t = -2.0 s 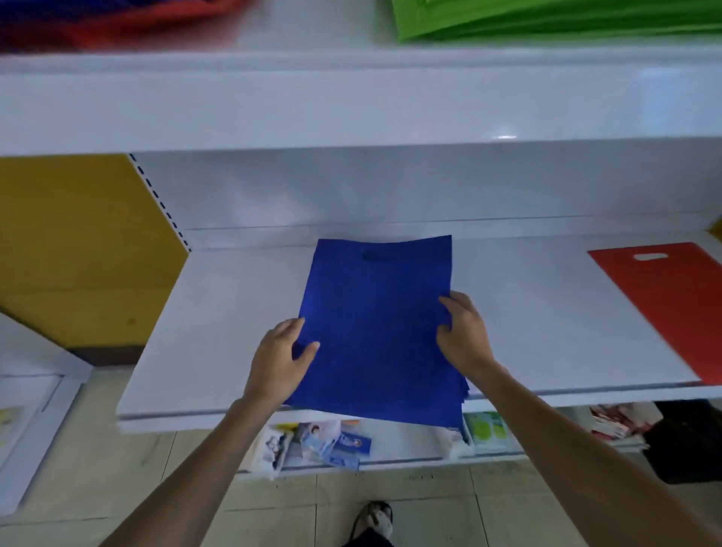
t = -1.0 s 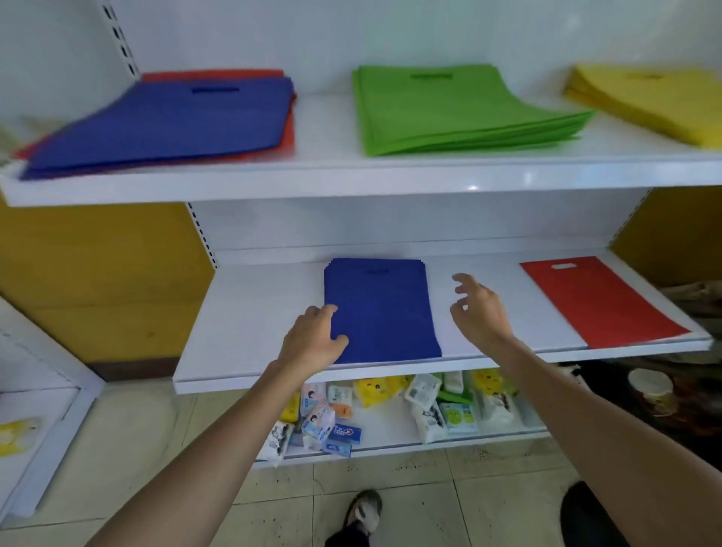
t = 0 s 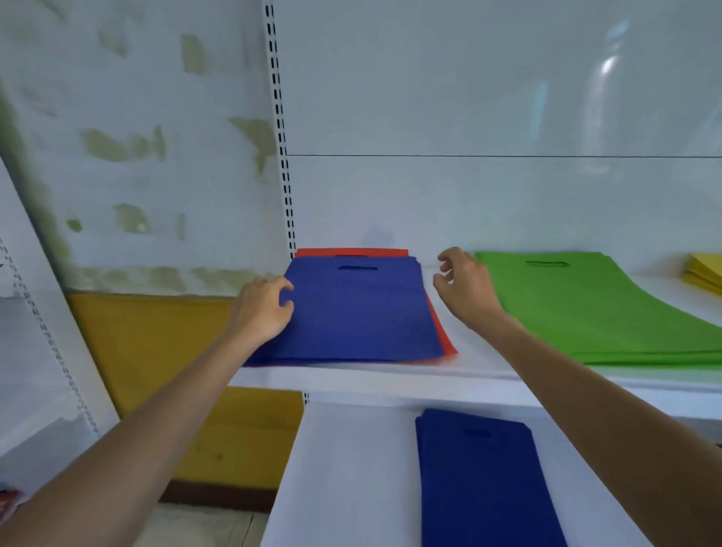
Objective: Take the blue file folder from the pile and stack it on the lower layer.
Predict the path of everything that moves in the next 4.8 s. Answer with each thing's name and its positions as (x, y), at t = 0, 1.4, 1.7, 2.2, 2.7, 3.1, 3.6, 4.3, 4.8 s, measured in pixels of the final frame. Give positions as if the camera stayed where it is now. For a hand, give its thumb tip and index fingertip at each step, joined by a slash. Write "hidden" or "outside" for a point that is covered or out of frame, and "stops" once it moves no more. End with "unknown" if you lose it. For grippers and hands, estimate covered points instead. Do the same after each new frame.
blue non-woven bag: (352, 309) (388, 294) (532, 367) outside outside (480, 489) (482, 496) stops
left hand: (289, 300)/(288, 286) (300, 281)/(315, 270) (424, 328)/(439, 312) outside outside (433, 504)/(423, 470) (438, 513)/(431, 484) (522, 457)/(529, 428) (295, 301)/(287, 289)
right hand: (439, 275)/(440, 260) (486, 248)/(476, 229) (681, 339)/(643, 320) outside outside (533, 470)/(532, 457) (524, 490)/(531, 465) (713, 426)/(706, 396) (442, 275)/(452, 271)

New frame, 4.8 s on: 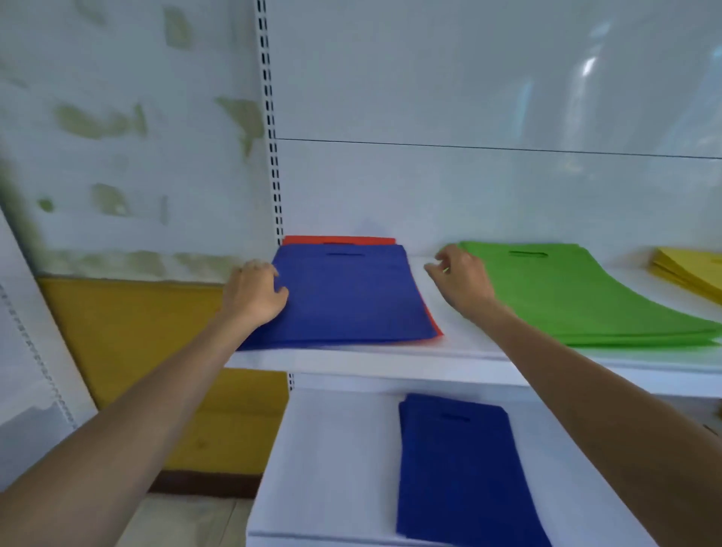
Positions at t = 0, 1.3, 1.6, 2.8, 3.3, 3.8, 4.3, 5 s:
blue non-woven bag: (341, 293) (489, 335) (664, 546) (459, 465) stops
left hand: (284, 284)/(275, 273) (384, 315)/(392, 290) (532, 511)/(537, 479) (412, 475)/(407, 451) (488, 524)/(483, 501) (486, 422)/(484, 390) (278, 269)/(273, 257) (271, 270)/(261, 264)
right hand: (429, 261)/(438, 257) (598, 318)/(596, 287) outside (501, 463)/(505, 448) (609, 498)/(602, 462) (627, 383)/(637, 346) (426, 265)/(427, 251) (394, 271)/(413, 282)

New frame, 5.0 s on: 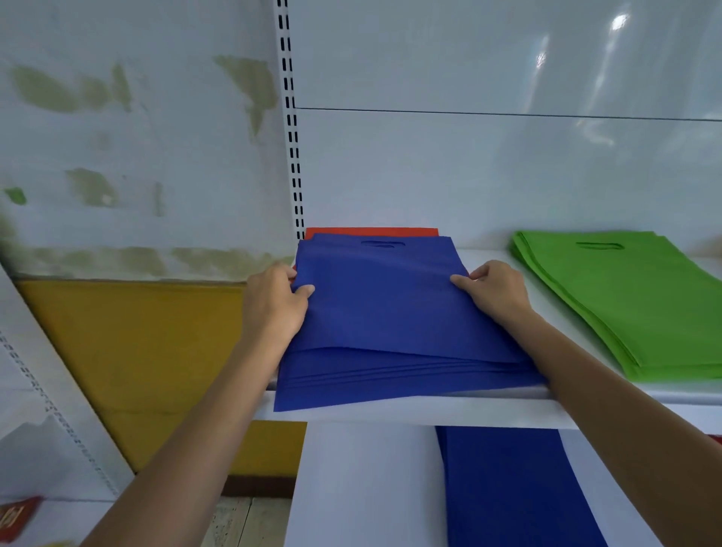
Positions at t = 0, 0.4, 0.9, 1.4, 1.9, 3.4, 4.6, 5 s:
blue non-woven bag: (386, 299) (387, 289) (411, 261) outside outside (508, 487) stops
blue non-woven bag: hidden hidden (399, 387) (399, 387) (399, 387) (399, 387) (399, 387) (390, 294)
left hand: (307, 279)/(292, 271) (302, 274)/(300, 268) (305, 239)/(296, 238) (538, 348)/(546, 323) outside (478, 506)/(475, 487) (317, 289)/(291, 303) (298, 279)/(291, 294)
right hand: (455, 274)/(475, 286) (469, 268)/(469, 262) (509, 222)/(508, 217) outside outside (612, 511)/(598, 480) (465, 255)/(474, 249) (448, 268)/(460, 264)

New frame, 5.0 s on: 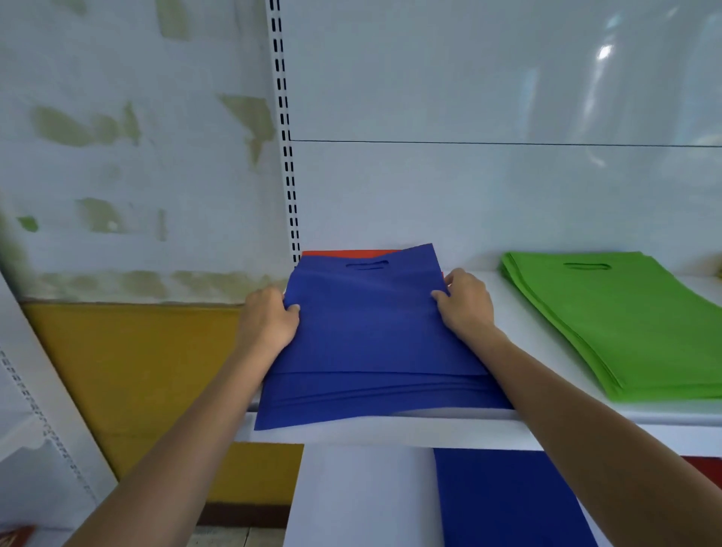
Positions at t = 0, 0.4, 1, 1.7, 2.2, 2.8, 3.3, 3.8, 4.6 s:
blue non-woven bag: (370, 316) (369, 304) (391, 284) outside outside (514, 512) stops
left hand: (291, 301)/(284, 316) (284, 298)/(289, 287) (297, 266)/(299, 247) (668, 545)/(671, 503) outside (466, 541)/(451, 506) (468, 537)/(459, 507) outside/(617, 523) (323, 318)/(291, 315)
right hand: (438, 289)/(450, 284) (447, 276)/(450, 272) (489, 246)/(486, 212) outside outside (568, 519)/(572, 484) (592, 540)/(583, 507) outside (494, 288)/(493, 272)

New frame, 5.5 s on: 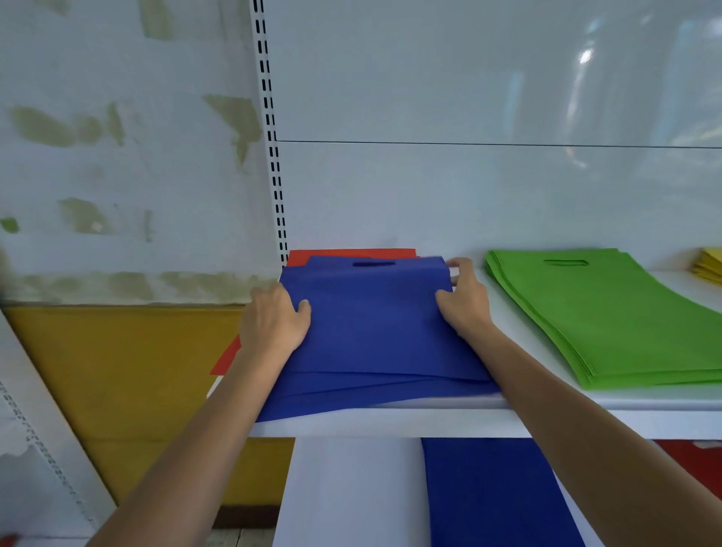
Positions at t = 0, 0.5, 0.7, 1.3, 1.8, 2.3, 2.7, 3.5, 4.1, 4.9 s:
blue non-woven bag: (370, 318) (376, 326) (418, 334) outside outside (496, 497) stops
blue non-woven bag: hidden (355, 318) (355, 318) (355, 318) (355, 318) (355, 318) (355, 318) (355, 318) (355, 318) (372, 315)
left hand: (301, 296)/(280, 303) (296, 298)/(300, 280) (320, 305)/(332, 284) outside/(565, 529) outside (438, 513)/(437, 495) (459, 521)/(449, 494) (485, 360)/(498, 343) (327, 317)/(293, 303) (284, 289)/(289, 284)
right hand: (447, 294)/(444, 269) (462, 274)/(447, 257) (517, 278)/(496, 251) outside outside (551, 496)/(542, 472) (581, 511)/(569, 477) (633, 317)/(635, 295) (429, 289)/(450, 289) (453, 285)/(440, 277)

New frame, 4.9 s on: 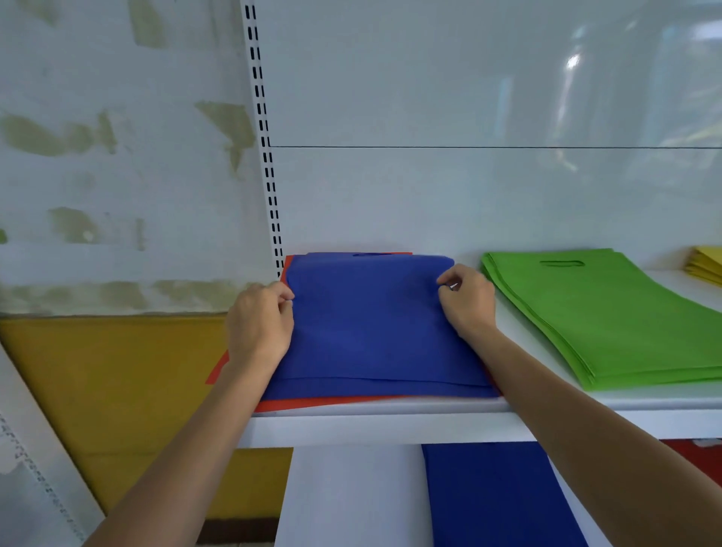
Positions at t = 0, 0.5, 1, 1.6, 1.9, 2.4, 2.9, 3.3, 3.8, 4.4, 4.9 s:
blue non-woven bag: (370, 319) (366, 323) (384, 309) (656, 466) outside outside (498, 506) stops
left hand: (281, 295)/(285, 289) (293, 317)/(279, 325) (296, 284)/(292, 280) (521, 433)/(527, 399) outside outside (450, 525)/(442, 499) outside/(474, 529) (559, 538)/(560, 516) (301, 323)/(279, 321) (294, 306)/(287, 305)
right hand: (450, 287)/(438, 280) (444, 288)/(438, 276) (471, 250)/(462, 238) outside outside outside (556, 510)/(547, 486) (592, 530)/(579, 497) outside (484, 303)/(491, 286) (444, 293)/(452, 293)

